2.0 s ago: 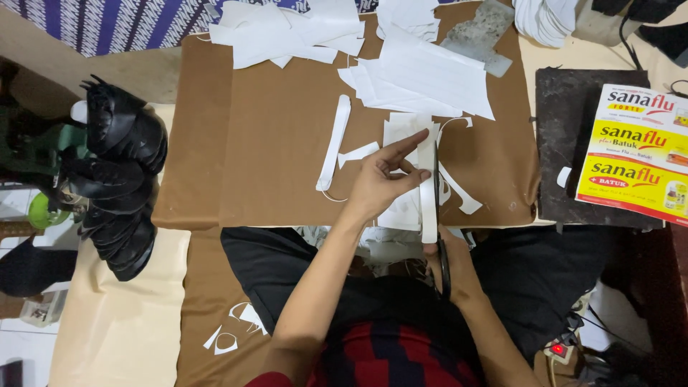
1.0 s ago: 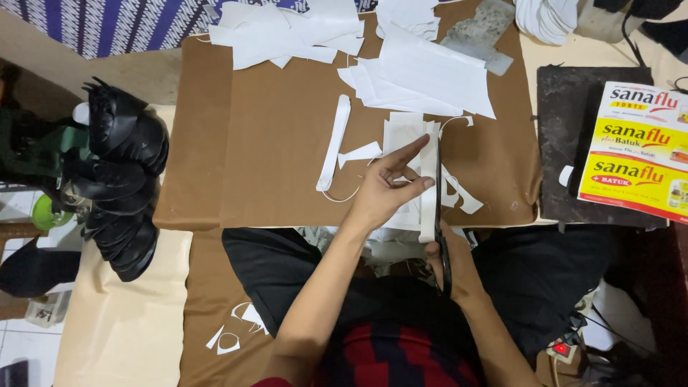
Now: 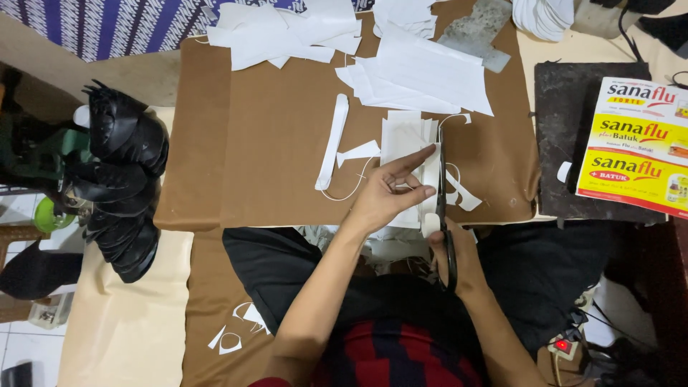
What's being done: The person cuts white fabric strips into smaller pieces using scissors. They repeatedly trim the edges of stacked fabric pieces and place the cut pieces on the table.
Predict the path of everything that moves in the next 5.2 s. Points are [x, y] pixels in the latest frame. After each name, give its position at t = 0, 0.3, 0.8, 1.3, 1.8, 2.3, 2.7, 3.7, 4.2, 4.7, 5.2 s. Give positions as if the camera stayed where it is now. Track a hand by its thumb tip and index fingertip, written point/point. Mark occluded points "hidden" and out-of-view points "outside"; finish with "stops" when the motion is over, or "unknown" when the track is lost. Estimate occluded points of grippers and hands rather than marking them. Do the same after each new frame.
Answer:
large black scissors: [443, 210] [442, 207] [435, 204] [433, 205] [433, 205] [432, 205] [434, 205] [438, 208] [440, 213] [442, 220] [456, 221]
white fabric strip: [431, 187] [428, 186] [421, 179] [421, 169] [422, 169] [421, 166] [422, 169] [422, 171] [412, 169] [403, 168] [397, 163]
left hand: [434, 191]/[427, 151] [431, 160]/[424, 159] [416, 154]/[426, 161] [423, 167]/[430, 180] [417, 169]/[428, 181] [415, 167]/[426, 180] [420, 168]/[426, 187] [419, 163]/[427, 180] [423, 159]/[425, 167] [419, 167]/[423, 167] [413, 170]/[415, 171]
right hand: [433, 227]/[427, 239] [433, 232]/[427, 240] [428, 232]/[415, 220] [429, 236]/[414, 236] [430, 238]/[409, 207] [427, 236]/[411, 197] [429, 234]/[416, 197] [438, 237]/[428, 248] [442, 237]/[430, 254] [443, 239]/[440, 267] [454, 229]/[472, 263]

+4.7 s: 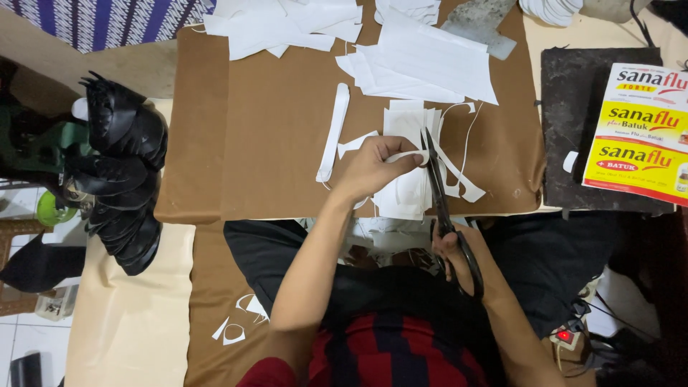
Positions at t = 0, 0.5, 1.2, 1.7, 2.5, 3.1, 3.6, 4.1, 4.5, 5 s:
large black scissors: [444, 211] [458, 212] [439, 155] [423, 165] [474, 171] [489, 171] [451, 188] [463, 189] [483, 144] [441, 209]
white fabric strip: [404, 157] [403, 150] [405, 175] [357, 150] [337, 114] [336, 130] stops
white fabric strip: hidden hidden hidden hidden [409, 169] [389, 167] [397, 188] [400, 171] [400, 178] [371, 143]
left hand: [421, 157]/[425, 157] [414, 160]/[416, 161] [399, 140]/[407, 126] [364, 128]/[366, 127] [342, 113]/[322, 102] [406, 154]/[408, 155] [396, 138]/[415, 139] [415, 164]/[412, 168] [424, 180]/[423, 170] [390, 144]/[389, 142]
right hand: [445, 230]/[442, 258] [456, 220]/[474, 255] [403, 191]/[423, 183] [389, 206]/[409, 194] [446, 195]/[468, 194] [450, 186]/[468, 194] [396, 221]/[422, 218] [438, 201]/[436, 205] [437, 169]/[457, 166] [437, 222]/[430, 231]

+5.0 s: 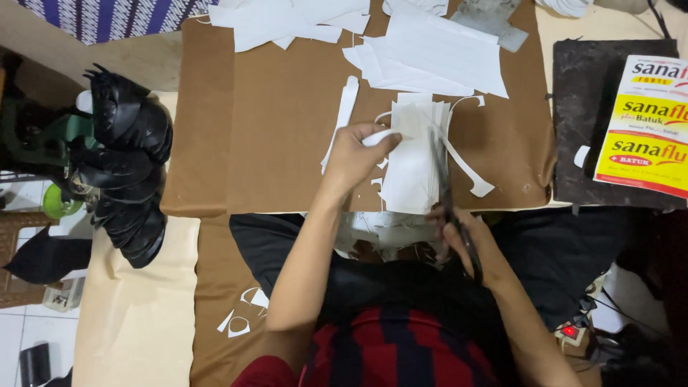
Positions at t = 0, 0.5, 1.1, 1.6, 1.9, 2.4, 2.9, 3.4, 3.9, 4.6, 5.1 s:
large black scissors: [448, 204] [439, 199] [469, 159] [503, 158] [473, 173] [440, 215] [444, 226] [440, 232] stops
white fabric strip: [378, 138] [394, 148] [415, 156] [419, 147] [411, 141] [405, 127] [420, 146] [429, 168] [428, 172] stops
left hand: [398, 138]/[396, 136] [415, 149]/[413, 147] [398, 109]/[414, 99] [420, 148]/[419, 132] [420, 158]/[413, 125] [413, 151]/[403, 103] [421, 166]/[412, 130] [432, 191]/[427, 156] [429, 192]/[426, 158] stops
right hand: [445, 217]/[437, 227] [429, 215]/[426, 218] [424, 197]/[448, 192] [428, 185]/[454, 182] [462, 195]/[441, 194] [433, 242]/[416, 231] [435, 250]/[427, 242] [432, 250]/[425, 257] [437, 253]/[427, 256] [440, 253]/[429, 269] [436, 251]/[433, 278]

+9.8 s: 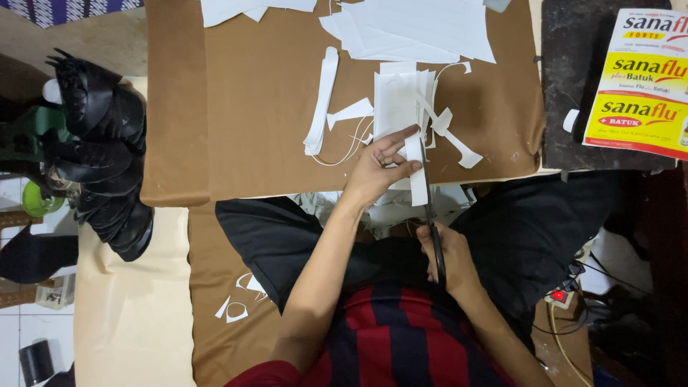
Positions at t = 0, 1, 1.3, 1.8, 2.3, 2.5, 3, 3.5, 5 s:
large black scissors: [429, 211] [430, 208] [427, 210] [430, 205] [428, 206] [430, 205] [430, 205] [433, 202] [430, 191]
white fabric strip: [415, 154] [418, 165] [414, 165] [418, 173] [417, 176] [419, 184] [419, 184] [409, 170] [417, 153]
left hand: [420, 165]/[415, 129] [424, 166]/[415, 130] [417, 149]/[406, 116] [422, 160]/[415, 125] [419, 159]/[409, 123] [422, 165]/[412, 127] [422, 167]/[413, 130] [408, 144]/[398, 121] [418, 158]/[425, 169]
right hand: [416, 218]/[419, 252] [418, 215]/[419, 246] [417, 218]/[417, 249] [418, 209]/[419, 243] [418, 214]/[419, 246] [421, 214]/[419, 240] [418, 212]/[421, 245] [427, 215]/[418, 235] [427, 216]/[413, 193]

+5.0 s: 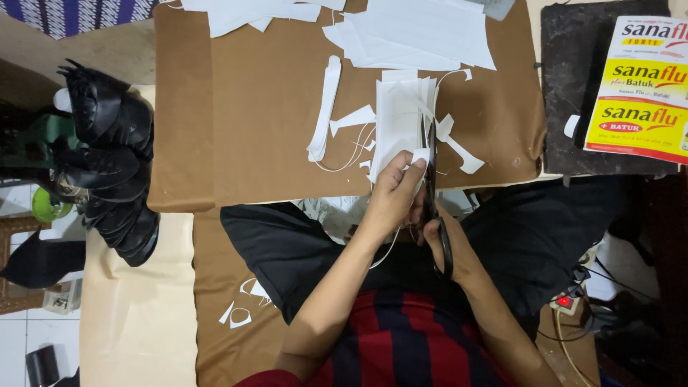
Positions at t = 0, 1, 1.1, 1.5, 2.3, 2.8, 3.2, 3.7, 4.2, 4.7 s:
large black scissors: [432, 197] [434, 202] [433, 204] [434, 210] [438, 214] [433, 206] [432, 204] [429, 209] [429, 209] [427, 219]
white fabric strip: [419, 159] [416, 159] [411, 160] [399, 164] [396, 146] [396, 129] [408, 142] stops
left hand: [420, 164]/[427, 175] [416, 162]/[421, 168] [421, 160]/[423, 164] [417, 165]/[419, 168] [402, 131]/[395, 110] [420, 149]/[405, 136] [419, 156]/[406, 137] [418, 158]/[407, 127] [415, 160]/[407, 128] [411, 158]/[402, 122]
right hand: [430, 221]/[416, 198] [437, 226]/[423, 237] [434, 223]/[426, 240] [434, 228]/[428, 249] [442, 225]/[433, 255] [429, 224]/[418, 248] [428, 222]/[420, 242] [426, 226]/[420, 247] [420, 224]/[425, 253] [417, 228]/[422, 256]

